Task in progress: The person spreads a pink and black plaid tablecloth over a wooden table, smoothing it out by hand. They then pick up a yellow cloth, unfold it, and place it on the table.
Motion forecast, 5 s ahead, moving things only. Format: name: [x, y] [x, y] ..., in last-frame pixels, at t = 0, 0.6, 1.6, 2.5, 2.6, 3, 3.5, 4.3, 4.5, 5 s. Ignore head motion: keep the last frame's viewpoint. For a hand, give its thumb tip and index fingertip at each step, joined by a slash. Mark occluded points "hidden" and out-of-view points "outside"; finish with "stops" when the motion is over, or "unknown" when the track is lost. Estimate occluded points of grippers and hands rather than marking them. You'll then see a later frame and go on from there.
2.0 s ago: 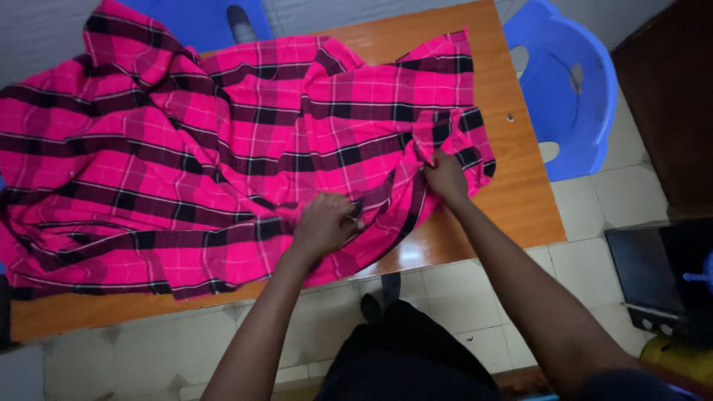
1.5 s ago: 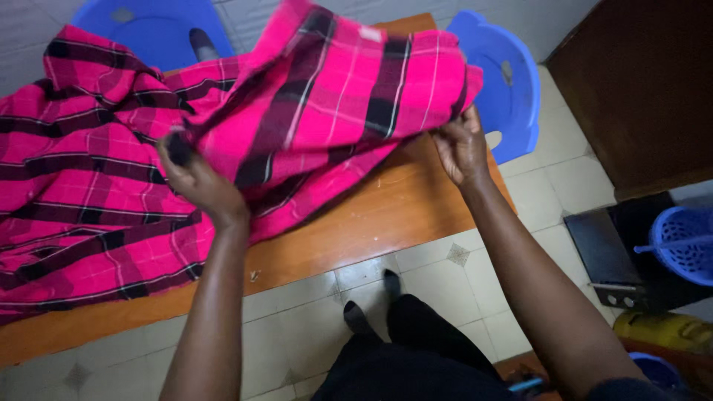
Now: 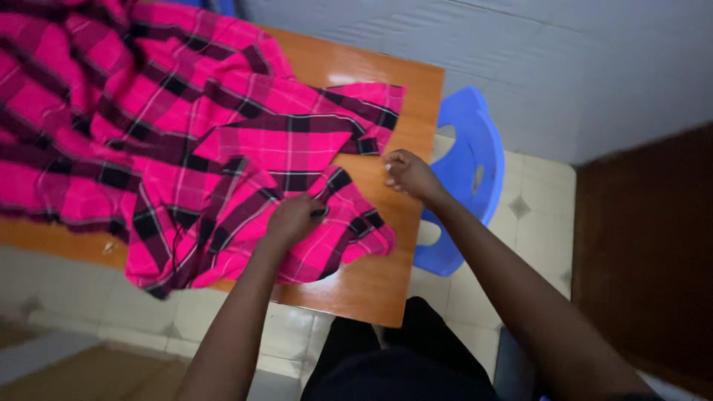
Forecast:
pink and black plaid tablecloth: [167, 139] [231, 161] [219, 178] [222, 213] [215, 219] [219, 225] [225, 240] [248, 199] [247, 205] [245, 209]
left hand: [322, 221]/[321, 212] [303, 256]/[299, 256] [283, 293]/[282, 278] [355, 272]/[315, 247] [345, 267]/[310, 241] [308, 294]/[304, 293] [376, 273]/[331, 258] [338, 302]/[319, 287] [331, 294]/[325, 288] [342, 284]/[337, 280]
right hand: [389, 168]/[388, 162] [366, 160]/[370, 158] [426, 92]/[423, 92] [355, 220]/[339, 214] [341, 269]/[327, 265] [343, 240]/[342, 231] [366, 236]/[352, 226] [407, 166]/[417, 136] [388, 239]/[363, 214] [390, 217]/[376, 214]

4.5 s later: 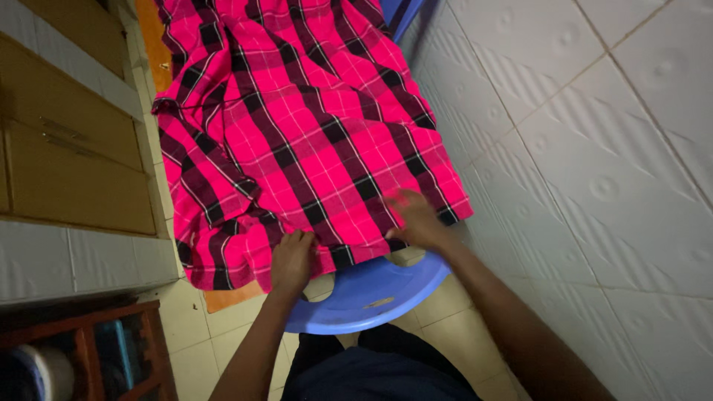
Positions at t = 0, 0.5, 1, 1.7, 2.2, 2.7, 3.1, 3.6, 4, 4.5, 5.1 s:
pink and black plaid tablecloth: [295, 128] [291, 131] [288, 137] [274, 121] [259, 101] [240, 106] [242, 110] [258, 92] [264, 103] [263, 100] [252, 113]
left hand: [314, 248]/[312, 240] [327, 246]/[325, 240] [344, 253]/[339, 248] [218, 232]/[206, 217] [236, 254]/[245, 249] [151, 208]/[157, 203] [144, 240]/[113, 241] [228, 210]/[223, 204] [168, 248]/[166, 242] [233, 201]/[229, 188] [253, 191]/[259, 181]
right hand: [392, 237]/[386, 202] [407, 221]/[397, 210] [394, 236]/[375, 204] [324, 242]/[316, 210] [240, 190]/[258, 162] [221, 230]/[219, 217] [317, 176]/[321, 167] [321, 169]/[325, 159] [344, 170]/[347, 163] [354, 170]/[353, 156] [362, 173]/[368, 158]

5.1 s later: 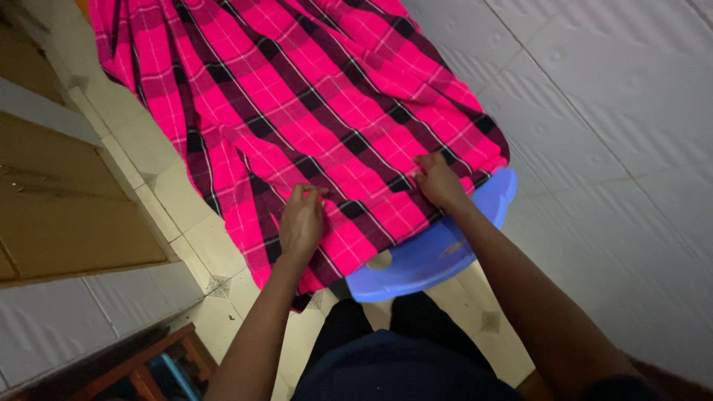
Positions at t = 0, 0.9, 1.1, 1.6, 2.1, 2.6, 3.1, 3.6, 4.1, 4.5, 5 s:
pink and black plaid tablecloth: [306, 123] [400, 127] [410, 130] [428, 135] [423, 139] [414, 143] [421, 137] [427, 141] [433, 164] stops
blue plastic chair: [437, 247] [437, 247] [437, 247] [437, 247] [437, 247] [437, 247] [437, 247] [437, 247] [471, 287] [463, 285] [477, 264]
left hand: [321, 201]/[324, 190] [401, 205]/[401, 199] [438, 209]/[436, 195] [382, 270]/[372, 250] [356, 265]/[349, 264] [359, 308]/[353, 313] [374, 249]/[371, 234] [353, 278]/[353, 274] [361, 297]/[345, 309] [376, 307]/[349, 305] [397, 298]/[374, 294]
right hand: [415, 172]/[417, 157] [436, 220]/[430, 191] [449, 202]/[442, 192] [507, 178]/[506, 144] [494, 195]/[480, 161] [501, 181]/[501, 178] [510, 159]/[514, 126] [530, 153]/[531, 155] [506, 202]/[516, 192] [498, 211]/[508, 184] [516, 199]/[518, 176]

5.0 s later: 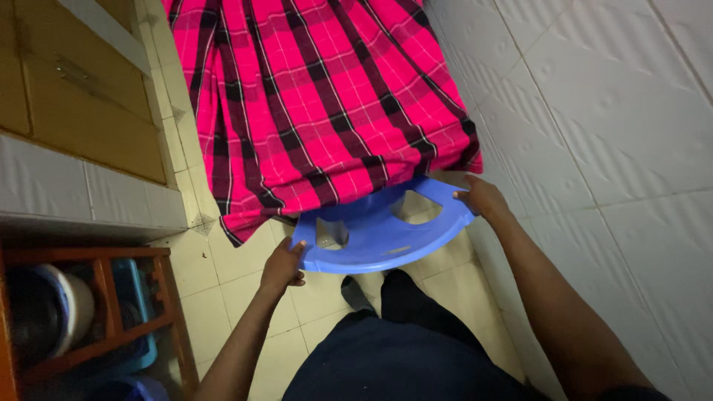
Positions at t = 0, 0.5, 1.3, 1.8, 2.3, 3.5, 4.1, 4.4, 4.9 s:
pink and black plaid tablecloth: [317, 100] [317, 100] [325, 107] [320, 100] [319, 99] [324, 85] [211, 49] outside outside
left hand: [304, 244]/[290, 238] [311, 245]/[301, 250] [275, 255]/[274, 264] [251, 216]/[223, 215] [251, 214]/[246, 217] [249, 229]/[246, 228] [180, 187]/[179, 185] [140, 145]/[142, 143] [114, 79]/[115, 71]
right hand: [455, 196]/[466, 176] [461, 200]/[471, 187] [457, 155]/[478, 143] [476, 151]/[476, 145] [466, 138]/[471, 140] [445, 156]/[445, 138] [281, 165]/[276, 135] [248, 128]/[256, 96] [191, 83]/[201, 65]

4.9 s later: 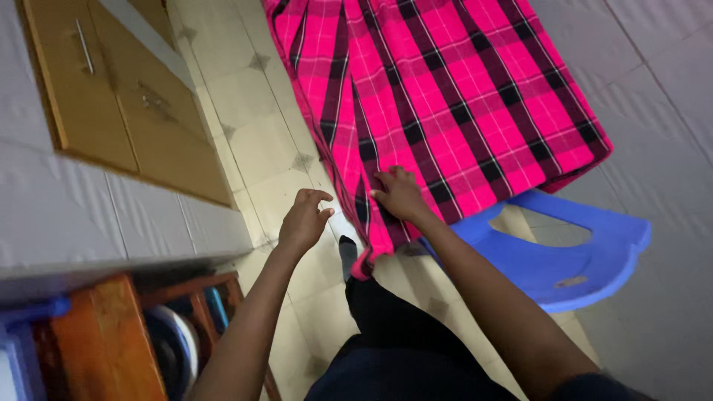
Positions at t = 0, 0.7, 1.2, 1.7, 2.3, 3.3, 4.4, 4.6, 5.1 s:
pink and black plaid tablecloth: [435, 111] [440, 102] [444, 73] [422, 50] outside [395, 30] [400, 72] [401, 73] [410, 67]
left hand: [332, 212]/[328, 201] [323, 146]/[325, 135] [303, 71]/[305, 64] [283, 25]/[285, 16] outside outside [266, 21]/[283, 7] outside [259, 4]/[254, 5]
right hand: [372, 195]/[377, 174] [354, 136]/[369, 123] [348, 74]/[373, 62] [327, 20]/[357, 19] outside [292, 27]/[293, 33] [337, 98]/[346, 84] [345, 105]/[348, 92] [338, 96]/[346, 97]

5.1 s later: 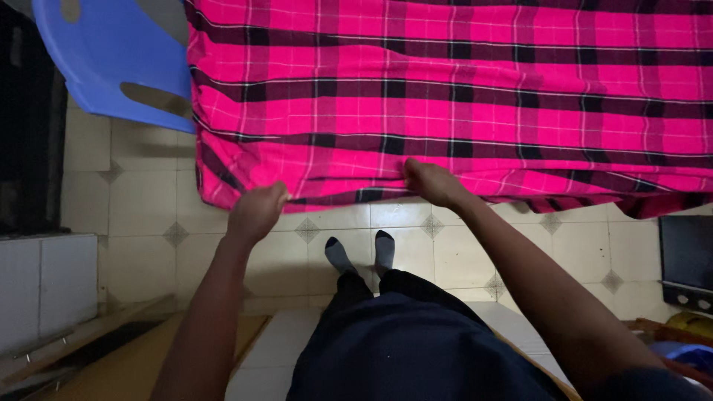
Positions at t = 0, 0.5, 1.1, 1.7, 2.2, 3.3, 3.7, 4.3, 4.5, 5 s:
pink and black plaid tablecloth: [451, 100] [453, 110] [458, 100] [461, 101] [451, 98] [465, 104] [462, 112] [491, 113] [501, 121] [533, 125]
left hand: [284, 197]/[278, 201] [290, 210]/[284, 202] [275, 196]/[275, 196] [273, 206]/[259, 201] [274, 176]/[269, 177] [304, 178]/[299, 177] [304, 215]/[302, 215] [296, 201]/[288, 197] [320, 193]/[302, 186] [316, 180]/[308, 173]
right hand: [408, 183]/[411, 176] [414, 181]/[413, 160] [416, 190]/[415, 183] [417, 195]/[415, 186] [423, 174]/[422, 165] [329, 188]/[318, 172] [336, 173]/[338, 150] [356, 193]/[352, 173] [397, 192]/[396, 174] [475, 187]/[475, 181]

